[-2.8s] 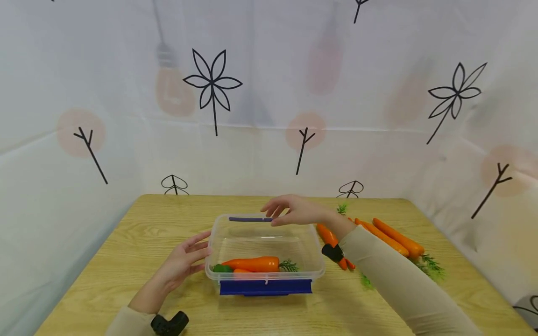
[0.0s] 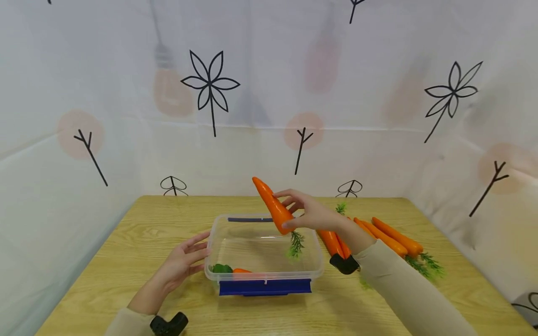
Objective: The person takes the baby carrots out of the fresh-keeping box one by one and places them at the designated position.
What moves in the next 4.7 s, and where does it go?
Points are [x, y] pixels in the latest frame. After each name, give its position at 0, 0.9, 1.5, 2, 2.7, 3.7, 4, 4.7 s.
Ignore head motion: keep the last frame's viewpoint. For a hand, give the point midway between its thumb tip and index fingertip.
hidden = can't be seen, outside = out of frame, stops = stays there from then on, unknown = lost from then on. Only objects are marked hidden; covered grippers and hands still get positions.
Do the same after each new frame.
orange carrot with feathery green top: [276, 208] [309, 205] [329, 206] [348, 208] [380, 211] [409, 224] [414, 226] [422, 233]
right hand: [284, 212] [318, 209] [341, 211] [360, 213] [394, 219] [424, 231] [428, 231] [436, 238]

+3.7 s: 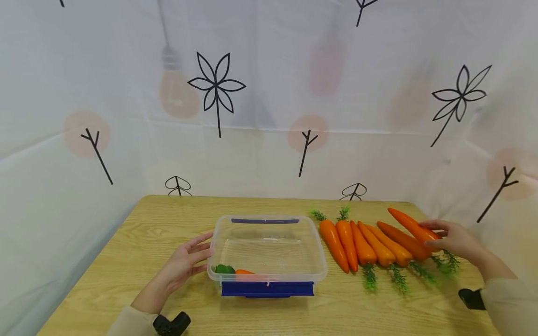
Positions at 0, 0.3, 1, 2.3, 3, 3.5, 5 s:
orange carrot with feathery green top: [415, 229] [421, 231] [429, 238] [414, 242] stops
right hand: [430, 236] [434, 236] [442, 243] [409, 217] [372, 212] [344, 212] [269, 223]

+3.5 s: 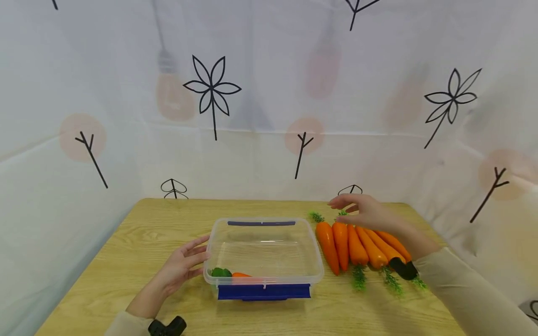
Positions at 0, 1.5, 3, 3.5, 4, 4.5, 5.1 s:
orange carrot with broad green leaves: [245, 275] [245, 275] [255, 270] [256, 250] [262, 227] [286, 220] [320, 215]
right hand: [340, 214] [266, 225] [250, 269] [254, 249] [264, 221] [290, 211] [326, 207]

